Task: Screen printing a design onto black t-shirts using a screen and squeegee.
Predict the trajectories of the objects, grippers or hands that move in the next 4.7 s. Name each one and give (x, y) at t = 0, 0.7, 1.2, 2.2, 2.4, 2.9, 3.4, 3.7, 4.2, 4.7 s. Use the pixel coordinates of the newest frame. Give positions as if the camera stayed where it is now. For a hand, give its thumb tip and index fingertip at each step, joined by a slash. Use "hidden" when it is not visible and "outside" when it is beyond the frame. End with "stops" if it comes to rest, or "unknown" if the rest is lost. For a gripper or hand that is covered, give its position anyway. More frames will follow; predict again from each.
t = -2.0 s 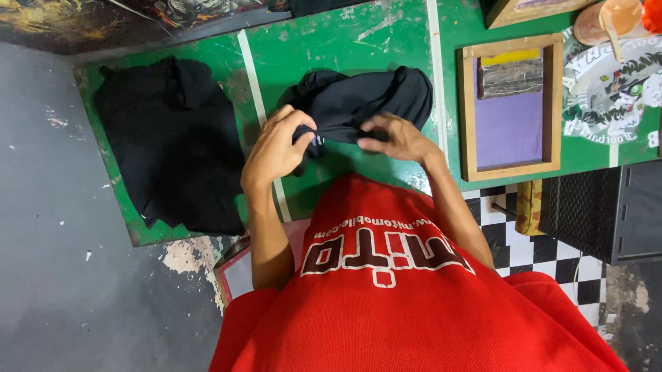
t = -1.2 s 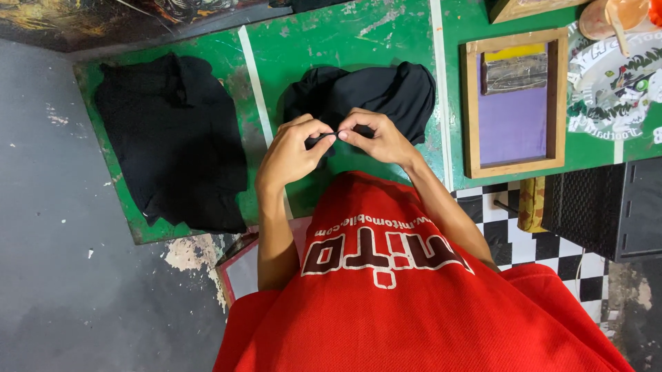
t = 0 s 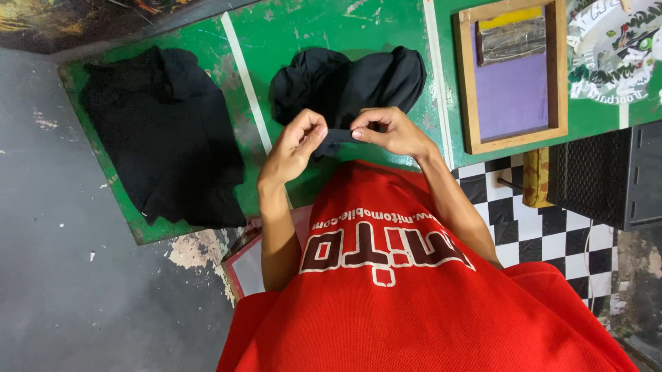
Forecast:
black t-shirt: (345, 93) (342, 97) (338, 92) (340, 89) (338, 85) (334, 82) (320, 91) (312, 97) (314, 94) (315, 92)
left hand: (322, 128)/(327, 128) (306, 119)/(314, 130) (342, 142)/(340, 121) (336, 129)/(339, 118) (345, 127)/(348, 123) (353, 122)/(355, 118) (280, 122)/(284, 117) (317, 127)/(322, 127) (294, 125)/(299, 132) (341, 146)/(334, 115)
right hand: (352, 135)/(353, 138) (356, 143)/(354, 141) (350, 135)/(352, 137) (370, 108)/(368, 100) (344, 133)/(338, 126) (340, 134)/(344, 119) (304, 120)/(298, 123) (346, 129)/(349, 125) (344, 137)/(345, 134) (341, 146)/(344, 135)

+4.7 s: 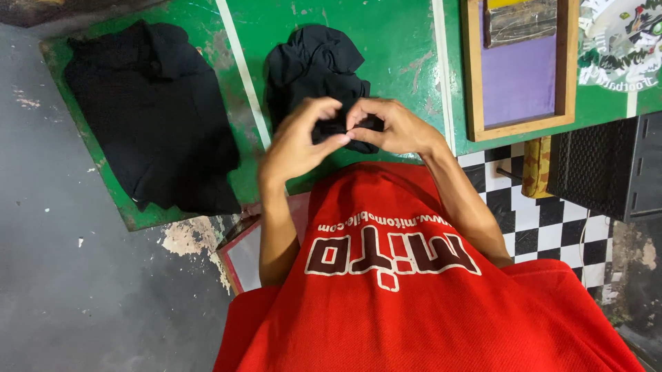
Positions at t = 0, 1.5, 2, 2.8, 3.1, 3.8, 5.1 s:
left hand: (345, 139)/(338, 105) (348, 121)/(338, 128) (261, 109)/(263, 125) (256, 85)/(260, 84) (368, 128)/(366, 121) (360, 132)/(354, 126) (329, 115)/(325, 80)
right hand: (344, 138)/(348, 126) (358, 110)/(357, 102) (375, 131)/(374, 131) (396, 117)/(398, 119) (369, 123)/(367, 123) (362, 111)/(364, 119) (364, 111)/(364, 116)

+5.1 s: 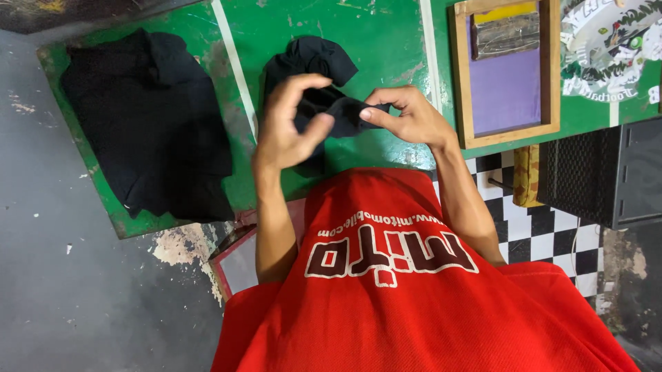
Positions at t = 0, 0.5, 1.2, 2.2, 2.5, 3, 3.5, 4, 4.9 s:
black t-shirt: (323, 95) (322, 104) (336, 101) (342, 106) (350, 85) (344, 101) (345, 99) (348, 104) (352, 98)
left hand: (328, 116)/(324, 83) (264, 89)/(269, 92) (308, 102)/(301, 111) (294, 99)/(290, 112) (365, 136)/(368, 99) (312, 130)/(301, 132) (334, 139)/(327, 148) (352, 173)/(340, 170) (332, 130)/(330, 118)
right hand: (362, 114)/(362, 119) (388, 115)/(392, 119) (385, 121)/(388, 124) (402, 124)/(407, 129) (362, 126)/(365, 128) (381, 123)/(381, 124) (373, 134)/(372, 135) (366, 140)/(362, 140) (362, 105)/(355, 102)

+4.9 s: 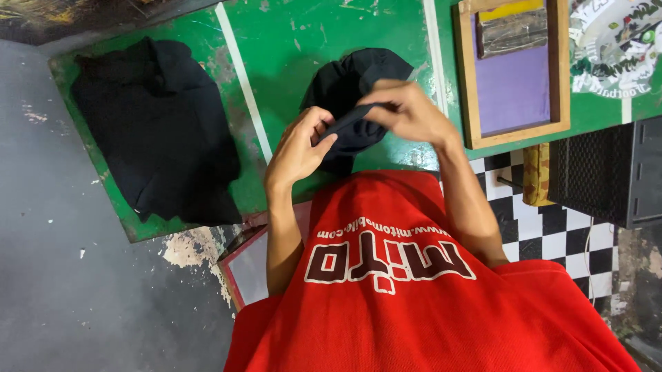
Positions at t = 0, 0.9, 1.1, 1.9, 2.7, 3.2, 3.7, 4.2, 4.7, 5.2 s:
black t-shirt: (352, 105) (353, 97) (350, 97) (367, 99) (379, 122) (355, 100) (364, 105) stops
left hand: (333, 138)/(331, 126) (327, 144)/(296, 151) (323, 134)/(327, 116) (355, 133)/(358, 123) (353, 127)/(363, 127) (353, 143)/(359, 141) (356, 136)/(361, 132) (356, 142)/(361, 142) (321, 133)/(321, 150) (365, 146)/(366, 142)
right hand: (361, 113)/(354, 110) (405, 2)/outside (356, 119)/(363, 98) (368, 126)/(367, 126) (384, 147)/(384, 128) (353, 99)/(353, 88) (422, 146)/(437, 115) (381, 146)/(375, 144) (379, 148)/(379, 147) (376, 147)/(380, 149)

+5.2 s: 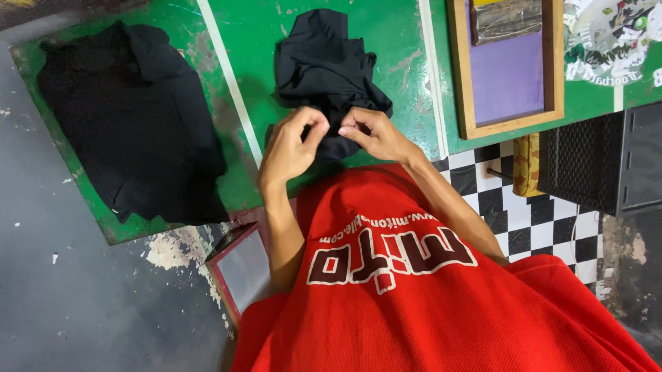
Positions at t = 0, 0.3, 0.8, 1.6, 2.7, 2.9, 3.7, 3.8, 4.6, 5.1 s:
black t-shirt: (327, 83) (327, 82) (324, 84) (325, 82) (332, 111) (328, 113) (334, 109) (334, 118) (342, 133) (342, 123)
left hand: (327, 126)/(328, 121) (340, 136)/(340, 113) (294, 133)/(300, 143) (318, 133)/(327, 133) (316, 124)/(312, 117) (320, 135)/(327, 130) (311, 112)/(319, 102) (316, 107)/(322, 105) (342, 114)/(337, 115) (339, 107)/(326, 122)
right hand: (342, 128)/(346, 131) (344, 128)/(346, 133) (340, 124)/(337, 123) (339, 123)/(335, 118) (361, 125)/(356, 113) (383, 117)/(377, 108) (403, 58)/(348, 91) (381, 83)/(368, 112) (342, 112)/(349, 105) (345, 95)/(353, 95)

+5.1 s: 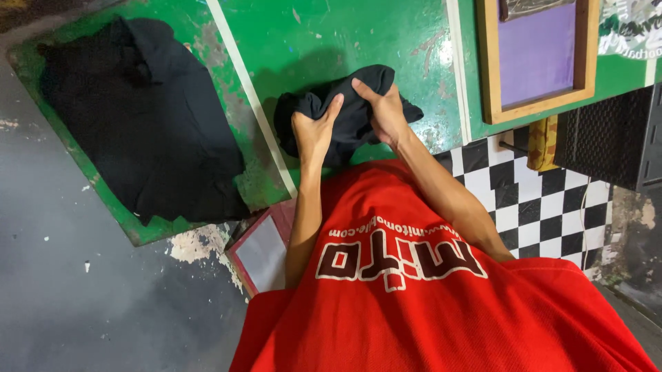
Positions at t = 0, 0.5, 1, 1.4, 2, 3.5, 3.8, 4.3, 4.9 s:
black t-shirt: (346, 114) (350, 110) (355, 126) (355, 128) (350, 130) (358, 91) (363, 97) (348, 97) (408, 147)
left hand: (343, 98)/(330, 113) (308, 126)/(299, 109) (367, 138)/(363, 131) (346, 137)/(346, 127) (360, 131)/(361, 123) (365, 113)/(334, 74) (374, 117)/(361, 126) (375, 106)/(347, 72) (408, 151)/(397, 137)
right hand: (349, 82)/(358, 81) (402, 64)/(402, 69) (372, 133)/(366, 132) (407, 112)/(398, 93) (367, 128)/(364, 120) (413, 64)/(426, 29) (399, 84)/(404, 79) (392, 94)/(409, 84) (426, 140)/(419, 131)

